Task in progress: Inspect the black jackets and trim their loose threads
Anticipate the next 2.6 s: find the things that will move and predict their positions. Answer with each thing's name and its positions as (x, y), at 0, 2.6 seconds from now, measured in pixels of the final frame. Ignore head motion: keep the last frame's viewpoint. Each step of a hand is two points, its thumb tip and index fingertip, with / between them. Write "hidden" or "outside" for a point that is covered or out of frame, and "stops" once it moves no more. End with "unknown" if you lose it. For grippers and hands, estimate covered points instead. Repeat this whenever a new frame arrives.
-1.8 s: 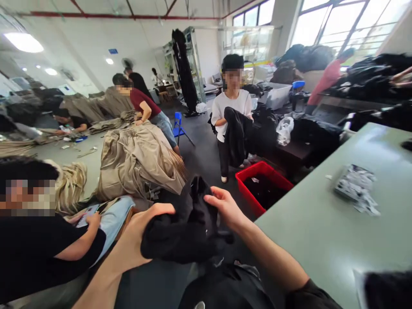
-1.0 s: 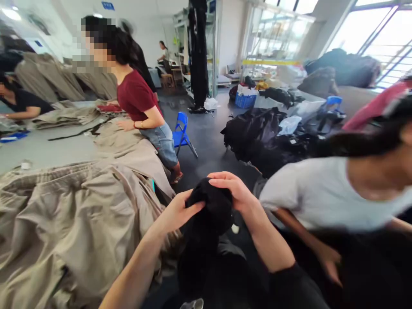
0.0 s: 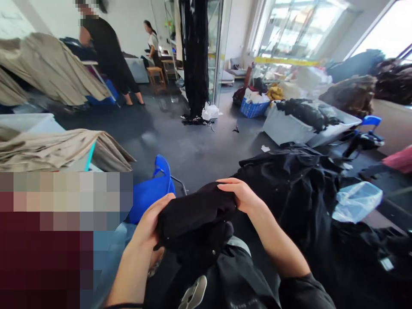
bundled black garment: (196, 223) (143, 48)
right hand: (217, 188)/(214, 182) (145, 44)/(146, 46)

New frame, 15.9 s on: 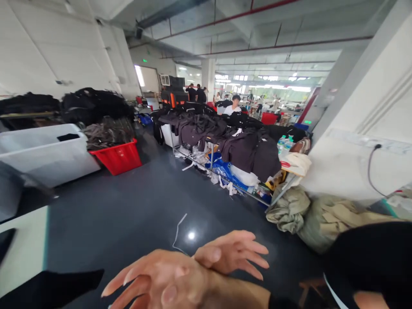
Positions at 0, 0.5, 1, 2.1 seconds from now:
left hand: (218, 258)/(252, 237) (180, 160)/(184, 163) (169, 143)/(169, 146) (189, 113)/(190, 114)
right hand: outside/(109, 293) (171, 144)/(161, 145) (184, 127)/(183, 128) (199, 125)/(201, 124)

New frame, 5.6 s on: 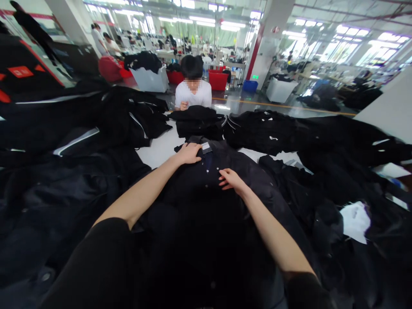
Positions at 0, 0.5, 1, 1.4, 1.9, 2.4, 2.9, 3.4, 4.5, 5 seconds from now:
black buttoned jacket: (207, 197) (204, 194) (206, 197) (204, 198) (205, 198) (207, 200) (208, 199) (207, 197) (225, 177) (243, 173)
right hand: (221, 170)/(222, 173) (212, 168)/(215, 174) (204, 172)/(205, 178) (204, 172)/(204, 175) (208, 179)/(205, 171) (208, 180)/(205, 173) (208, 180)/(204, 173) (222, 181)/(223, 182) (255, 175)/(257, 170) (255, 232)/(253, 210)

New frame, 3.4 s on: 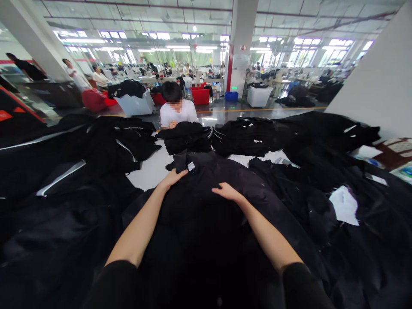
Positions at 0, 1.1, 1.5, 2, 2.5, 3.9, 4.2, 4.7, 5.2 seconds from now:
black buttoned jacket: (200, 210) (211, 186) (223, 181) (223, 181) (223, 181) hidden hidden hidden hidden
black buttoned jacket: hidden hidden (223, 271) (209, 242) (192, 241) (213, 235) (219, 233) (212, 212) (214, 214)
left hand: (186, 170)/(182, 170) (193, 169)/(193, 160) (188, 266)/(199, 255) (176, 179)/(174, 187) (172, 171)/(177, 169) (188, 184)/(182, 175) (184, 163)/(181, 165) (187, 163)/(185, 165) (189, 197)/(196, 188)
right hand: (214, 191)/(216, 191) (244, 179)/(246, 174) (253, 236)/(248, 214) (249, 193)/(249, 199) (226, 217)/(229, 217) (247, 205)/(247, 208) (268, 187)/(267, 192) (246, 175)/(248, 179) (259, 181)/(258, 177)

